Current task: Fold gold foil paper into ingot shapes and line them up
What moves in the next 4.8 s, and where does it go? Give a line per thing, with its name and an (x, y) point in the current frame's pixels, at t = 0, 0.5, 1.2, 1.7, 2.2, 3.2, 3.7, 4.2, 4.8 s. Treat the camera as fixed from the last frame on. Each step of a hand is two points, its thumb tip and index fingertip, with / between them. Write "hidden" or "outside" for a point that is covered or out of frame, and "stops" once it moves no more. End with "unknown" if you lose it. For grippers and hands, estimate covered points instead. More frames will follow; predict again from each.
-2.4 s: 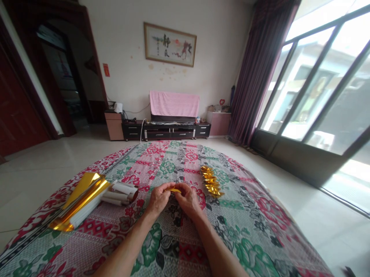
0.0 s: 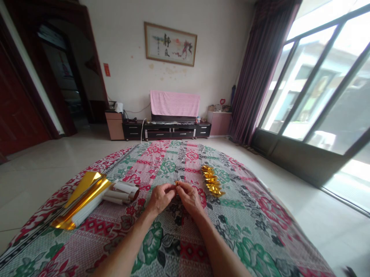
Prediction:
left hand: (175, 190)/(177, 189) (173, 190)/(177, 184) (172, 190)/(176, 189) (171, 189)/(174, 190) (168, 188)/(172, 187) stops

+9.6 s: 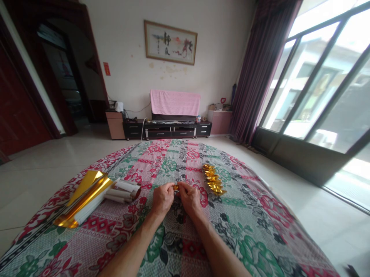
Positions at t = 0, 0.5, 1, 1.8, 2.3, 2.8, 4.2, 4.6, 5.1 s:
gold foil paper ingot: (176, 188) (176, 187) (174, 187) (175, 186) (176, 187) (176, 185) (176, 187) (176, 186) (192, 192)
left hand: (170, 186)/(175, 184) (171, 185)/(174, 182) (170, 185)/(174, 182) (171, 185)/(175, 181) (171, 185)/(175, 182) (169, 186)/(173, 183) (170, 186)/(170, 180) (171, 190)/(169, 176) (185, 188)/(186, 185)
right hand: (181, 185)/(177, 184) (181, 185)/(177, 183) (180, 186)/(175, 183) (181, 185)/(177, 182) (181, 186)/(177, 183) (183, 190)/(181, 179) (185, 188)/(180, 186) (187, 188)/(182, 187) (202, 195)/(196, 193)

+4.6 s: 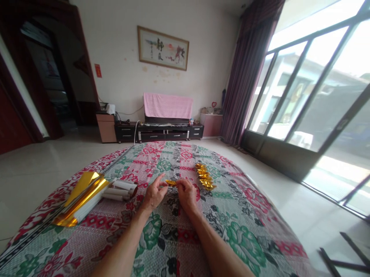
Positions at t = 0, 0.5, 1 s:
gold foil paper ingot: (171, 183) (185, 188) (208, 190)
left hand: (167, 186)/(164, 174) (179, 184)/(180, 182) (202, 191)/(205, 187)
right hand: (181, 184)/(176, 183) (195, 190)/(189, 188) (218, 193)/(212, 190)

